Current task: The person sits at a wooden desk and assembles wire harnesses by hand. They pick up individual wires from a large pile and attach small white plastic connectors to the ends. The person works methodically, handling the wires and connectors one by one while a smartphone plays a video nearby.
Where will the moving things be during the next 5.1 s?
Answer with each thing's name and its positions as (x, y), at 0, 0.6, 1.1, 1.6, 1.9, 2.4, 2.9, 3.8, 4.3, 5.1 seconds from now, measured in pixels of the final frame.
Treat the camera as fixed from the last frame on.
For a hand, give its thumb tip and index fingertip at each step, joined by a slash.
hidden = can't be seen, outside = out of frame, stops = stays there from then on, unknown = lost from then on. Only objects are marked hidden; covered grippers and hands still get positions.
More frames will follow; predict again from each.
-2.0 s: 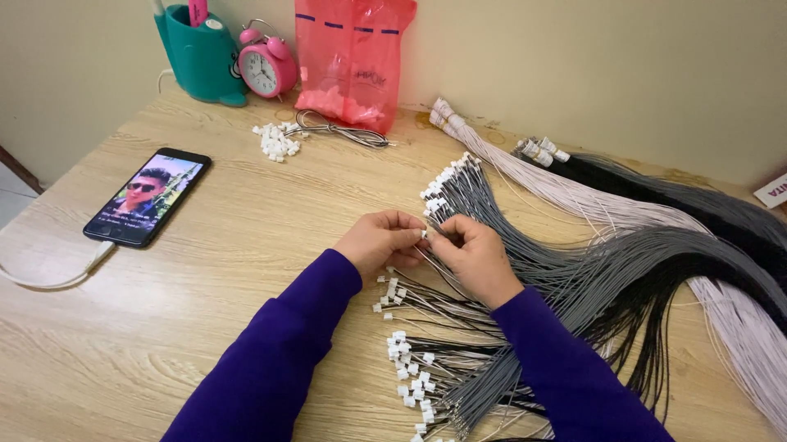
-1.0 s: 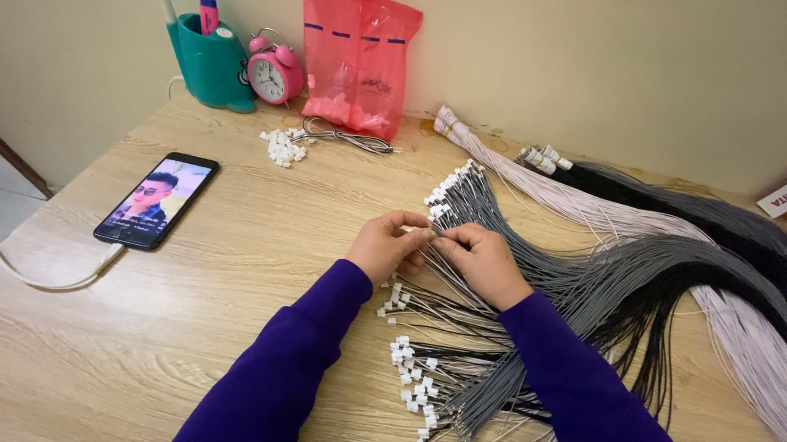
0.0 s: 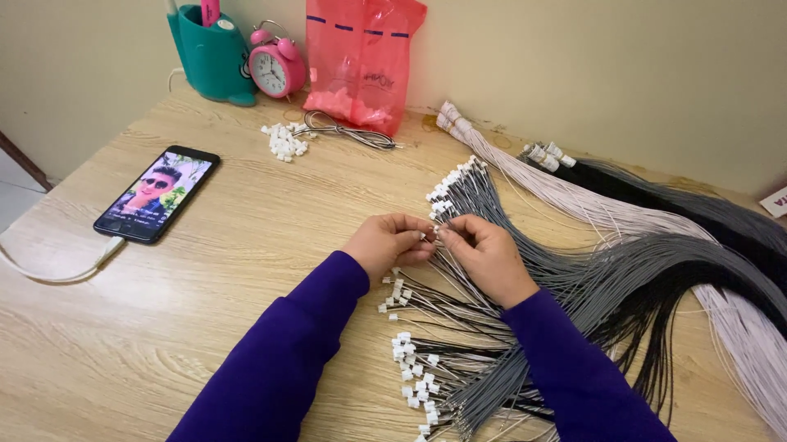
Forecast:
left hand: (421, 236)/(431, 228) (422, 232)/(431, 226) (425, 231)/(430, 227) (426, 229)/(430, 224) (421, 224)/(422, 215) (395, 275)/(408, 266) (416, 239)/(422, 234) (418, 231)/(424, 228) (422, 225)/(424, 230) (430, 233)/(429, 236)
right hand: (443, 230)/(441, 231) (443, 237)/(445, 239) (439, 236)/(444, 241) (445, 224)/(442, 225) (423, 255)/(418, 242) (428, 253)/(427, 253) (428, 248)/(429, 250) (434, 238)/(434, 239) (436, 238)/(439, 240) (434, 242)/(437, 246)

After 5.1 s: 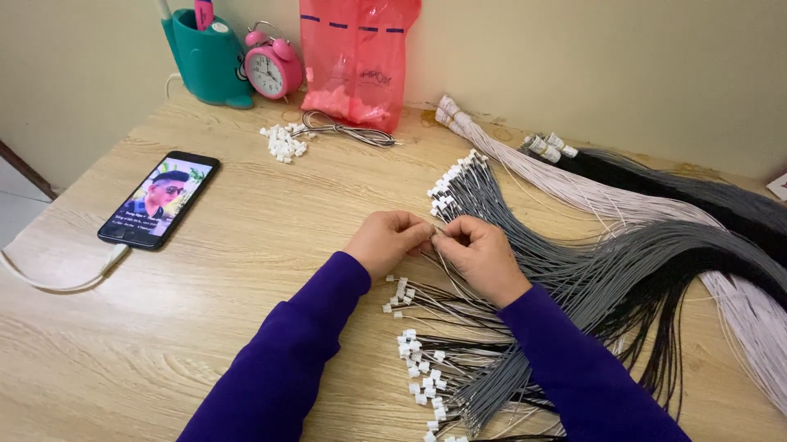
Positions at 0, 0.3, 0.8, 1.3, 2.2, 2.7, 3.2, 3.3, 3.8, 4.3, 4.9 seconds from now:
left hand: (431, 229)/(431, 232) (428, 221)/(427, 225) (404, 255)/(409, 240) (413, 241)/(417, 233) (425, 234)/(425, 228) (420, 235)/(424, 215) stops
right hand: (436, 238)/(439, 242) (441, 222)/(437, 222) (430, 242)/(429, 241) (431, 239)/(430, 241) (440, 227)/(436, 235) (434, 238)/(436, 237) (438, 236)/(439, 239) (437, 233)/(438, 241) (440, 229)/(438, 236) (436, 236)/(433, 239) (437, 240)/(437, 247)

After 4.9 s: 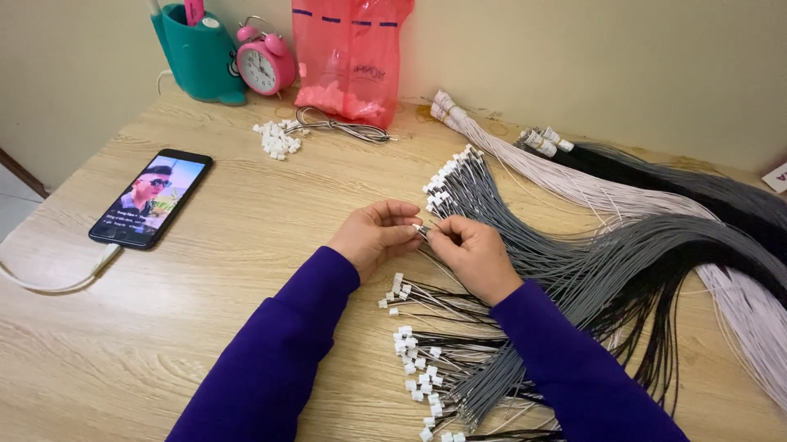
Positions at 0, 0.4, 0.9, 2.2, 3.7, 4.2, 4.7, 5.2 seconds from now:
small bunch of wires with white connectors: (444, 264) (445, 265) (445, 265) (437, 254) (440, 251) (444, 243) (442, 238) (444, 234)
left hand: (417, 231)/(416, 210) (418, 231)/(416, 214) (417, 233)/(417, 216) (419, 228)/(417, 217) (410, 251)/(415, 248) (401, 217)/(409, 216) stops
right hand: (433, 235)/(432, 243) (433, 237)/(435, 243) (436, 233)/(438, 241) (435, 219)/(426, 213) (427, 237)/(418, 237) (425, 228)/(425, 224) (422, 223)/(422, 222) (417, 224)/(421, 224)

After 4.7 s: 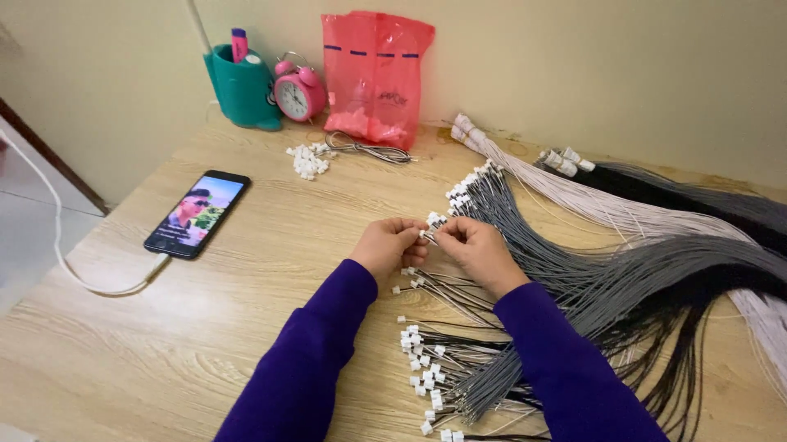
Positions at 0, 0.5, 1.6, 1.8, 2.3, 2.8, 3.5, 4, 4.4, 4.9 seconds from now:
left hand: (418, 231)/(424, 229) (422, 234)/(426, 232) (418, 231)/(421, 214) (396, 241)/(402, 231) (425, 256)/(426, 245) (428, 252)/(431, 247) (428, 254)/(432, 247) stops
right hand: (438, 240)/(438, 239) (433, 240)/(437, 240) (435, 280)/(440, 276) (447, 268)/(446, 270) (448, 269)/(448, 273) (520, 436)/(524, 439) (483, 375)/(479, 375) (447, 254)/(442, 253) stops

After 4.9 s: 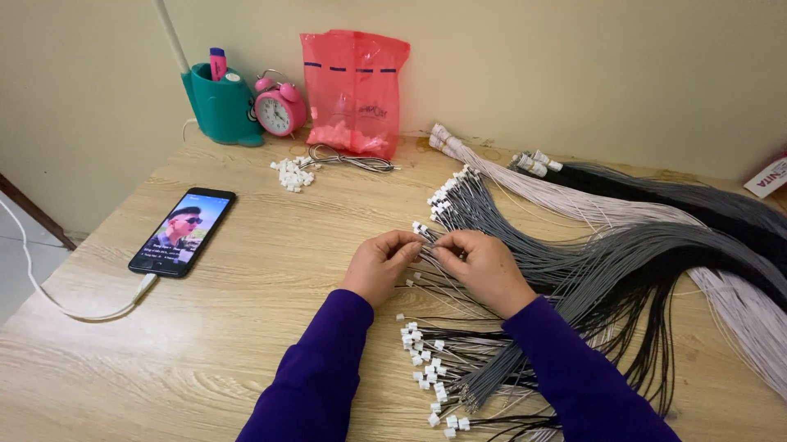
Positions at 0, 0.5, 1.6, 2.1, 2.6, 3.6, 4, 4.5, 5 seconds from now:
right hand: (438, 250)/(433, 249) (440, 247)/(436, 245) (442, 248)/(438, 245) (442, 249)/(442, 248) (442, 252)/(441, 249) (450, 235)/(441, 242) (439, 250)/(434, 251) stops

